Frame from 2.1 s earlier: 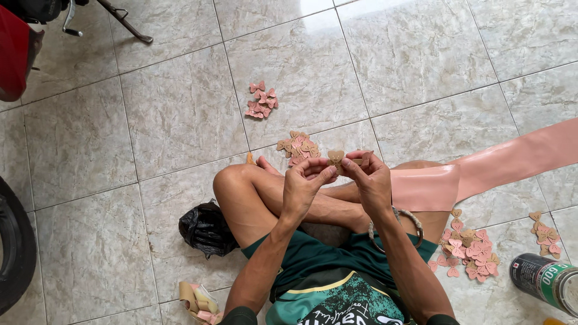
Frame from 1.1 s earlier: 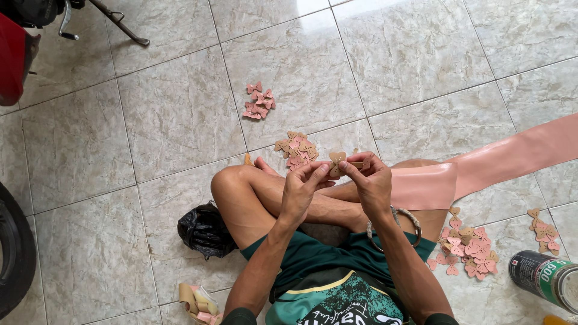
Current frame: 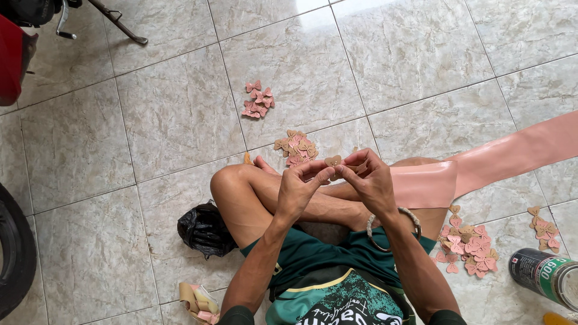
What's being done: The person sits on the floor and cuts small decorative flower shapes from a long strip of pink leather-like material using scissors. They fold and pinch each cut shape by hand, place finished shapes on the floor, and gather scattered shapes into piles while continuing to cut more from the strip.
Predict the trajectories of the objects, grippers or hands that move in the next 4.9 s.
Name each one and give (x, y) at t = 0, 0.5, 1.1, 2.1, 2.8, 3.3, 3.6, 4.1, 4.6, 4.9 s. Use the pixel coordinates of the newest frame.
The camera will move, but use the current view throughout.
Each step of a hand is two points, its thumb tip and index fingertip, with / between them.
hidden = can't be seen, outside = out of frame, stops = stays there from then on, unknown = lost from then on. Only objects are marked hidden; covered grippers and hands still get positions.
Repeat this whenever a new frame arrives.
pink leather bow piece: (333, 166) (329, 169) (322, 158) (330, 158) (317, 166) (242, 114) (235, 98) hidden hidden hidden
pile of finished pink bows: (258, 99) (258, 99) (258, 99) (258, 99) (258, 99) (258, 99) (258, 99) (251, 102) (211, 135) (212, 138)
left hand: (329, 170)/(331, 161) (325, 170)/(327, 165) (323, 164)/(311, 154) (328, 164)/(310, 142) (313, 168)/(316, 164) (241, 109)/(244, 110) (229, 87)/(230, 87) (274, 100)/(270, 75) (204, 125)/(184, 111) (183, 114)/(190, 111)
right hand: (340, 168)/(346, 162) (341, 165)/(342, 160) (331, 171)/(336, 163) (338, 162)/(342, 156) (326, 170)/(330, 161) (300, 155)/(307, 136) (300, 158)/(303, 144) (286, 156)/(288, 146) (285, 172)/(286, 163) (311, 176)/(307, 187)

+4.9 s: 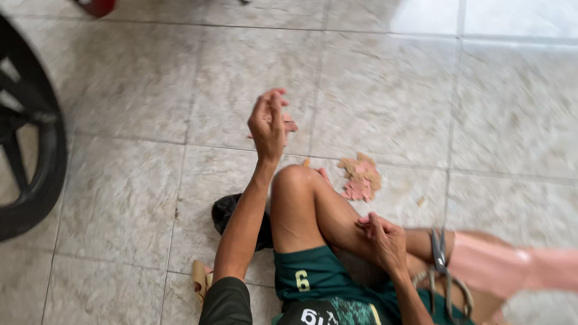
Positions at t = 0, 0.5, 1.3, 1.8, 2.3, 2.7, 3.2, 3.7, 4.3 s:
pile of tan and pink cutouts: (360, 176) (370, 180) (405, 195) (409, 196) (417, 199) (423, 197) (406, 193) stops
bunch of flat pink cutouts: outside outside outside outside outside outside (478, 214) hidden hidden
left hand: (276, 105)/(282, 102) (379, 195)/(383, 164) (405, 226)/(426, 191) (409, 219)/(426, 189) (417, 216)/(438, 194) (423, 218)/(446, 195) (400, 204)/(404, 174) (400, 192)/(409, 173) (538, 283)/(547, 279)
right hand: (373, 215)/(363, 223) (433, 297)/(420, 309) outside (500, 315)/(536, 323) (490, 308)/(525, 305) outside (479, 212)/(480, 208) (542, 252)/(545, 243) outside

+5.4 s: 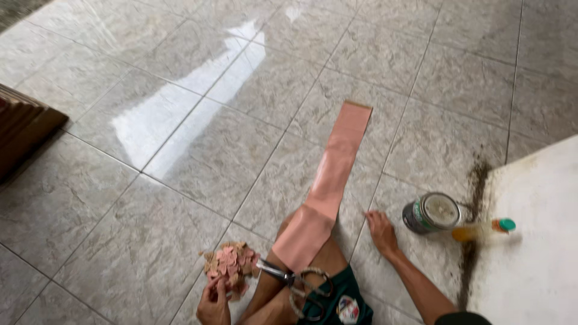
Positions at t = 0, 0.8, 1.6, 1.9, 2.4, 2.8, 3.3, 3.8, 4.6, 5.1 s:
small cluster of pink cutouts: (371, 215) (237, 259) hidden hidden hidden hidden hidden hidden hidden hidden
long wide pink leather strip: (332, 176) (332, 176) (332, 176) (333, 173) (332, 175) (327, 232) (375, 163) (355, 179) (349, 184) (349, 183)
scissors with wrapped handles: (292, 279) (292, 279) (295, 282) (327, 281) (352, 207) (383, 175) (439, 143) (338, 266) (320, 287) (320, 287)
left hand: (222, 275)/(221, 271) (198, 279)/(200, 273) (294, 251)/(278, 243) (280, 247)/(272, 233) (331, 246)/(327, 242) (260, 308)/(256, 281) (285, 231)/(279, 221) (288, 264)/(282, 257) (292, 266)/(281, 249) (294, 266)/(281, 248)
right hand: (365, 211)/(367, 207) (219, 270)/(221, 258) (305, 310)/(296, 288) (344, 297)/(324, 275) (349, 197)/(342, 205) (372, 156)/(358, 156) (431, 122)/(424, 121) (331, 274)/(331, 275) (314, 291)/(321, 303) (314, 290)/(322, 304)

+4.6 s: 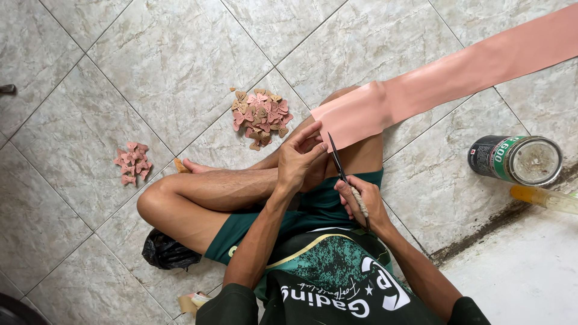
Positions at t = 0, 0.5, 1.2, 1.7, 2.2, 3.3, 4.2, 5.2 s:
long wide pink leather strip: (447, 79) (450, 78) (450, 77) (449, 77) (454, 76) (457, 76) (414, 98) (414, 98)
scissors with wrapped handles: (343, 178) (345, 177) (342, 175) (341, 171) (338, 160) (334, 146) (328, 186) (328, 186)
thin leather sliver: hidden hidden hidden hidden hidden (319, 128) (314, 149) (302, 138)
left hand: (326, 147)/(321, 123) (328, 147)/(321, 123) (327, 147)/(316, 115) (328, 148)/(316, 113) (328, 148)/(316, 110) (327, 152)/(315, 112) (242, 126)/(236, 116) (247, 139)/(251, 131)
right hand: (338, 181)/(338, 193) (338, 181)/(338, 194) (336, 178)/(338, 194) (332, 173)/(340, 192) (332, 163)/(337, 182) (328, 148)/(332, 169) (305, 154)/(303, 145) (291, 136)/(291, 129)

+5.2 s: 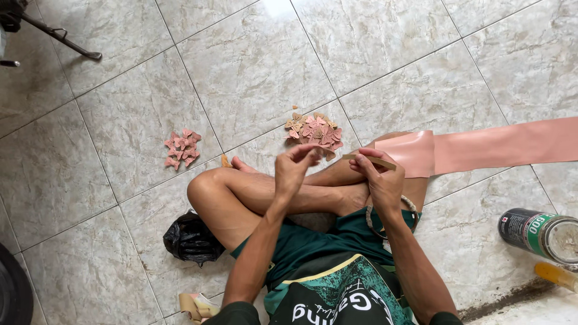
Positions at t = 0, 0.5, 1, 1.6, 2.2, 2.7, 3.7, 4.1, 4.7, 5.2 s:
thin leather sliver: (370, 160) (366, 161) (366, 163) (366, 164) (368, 164) (364, 166) (363, 161) (350, 166) (344, 165) (346, 161)
pink leather bow piece: (325, 152) (336, 155) (339, 158) (338, 158) (338, 163) (335, 163) (334, 170) (329, 161) (332, 162) (334, 157)
left hand: (315, 149)/(319, 144) (330, 167)/(328, 152) (333, 167)/(333, 158) (335, 167)/(333, 161) (324, 164)/(335, 161) (332, 169)/(335, 165) (331, 172)/(333, 166) (328, 167)/(323, 159) (334, 166)/(320, 148) (333, 166)/(321, 145)
right hand: (361, 156)/(360, 150) (351, 158)/(351, 153) (345, 163)/(349, 156) (346, 163)/(349, 156) (347, 161)/(357, 159) (345, 165)/(354, 161) (345, 168)/(350, 157) (339, 168)/(342, 161) (339, 167)/(341, 159) (345, 165)/(348, 158)

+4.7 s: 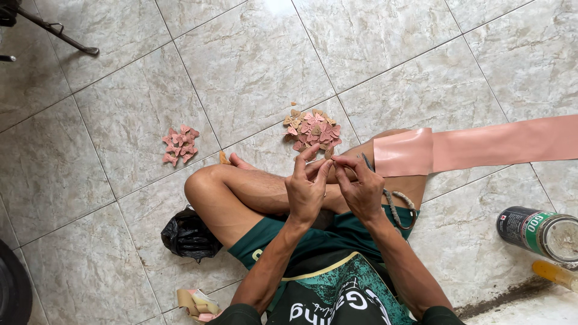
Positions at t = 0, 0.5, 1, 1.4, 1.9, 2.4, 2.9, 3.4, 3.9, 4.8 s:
thin leather sliver: (341, 162) (343, 158) (353, 159) (355, 158) (342, 160) (353, 158) (356, 165) (353, 179) (354, 182) (346, 167)
pink leather bow piece: (329, 159) (331, 154) (330, 156) (330, 156) (332, 157) (332, 157) (332, 167) (332, 179) (335, 186) (335, 169)
left hand: (331, 163)/(317, 145) (330, 163)/(318, 142) (328, 165)/(314, 147) (329, 163)/(313, 147) (333, 162)/(314, 149) (332, 163)/(314, 144) (330, 171)/(335, 165) (331, 182)/(335, 183) (328, 193)/(333, 188) (331, 175)/(333, 168)
right hand: (336, 164)/(338, 156) (342, 162)/(345, 155) (341, 162)/(346, 154) (344, 159)/(348, 152) (340, 163)/(346, 159) (343, 161)/(347, 153) (344, 168)/(348, 163) (343, 182)/(346, 174) (346, 185)/(349, 179) (345, 172)/(350, 164)

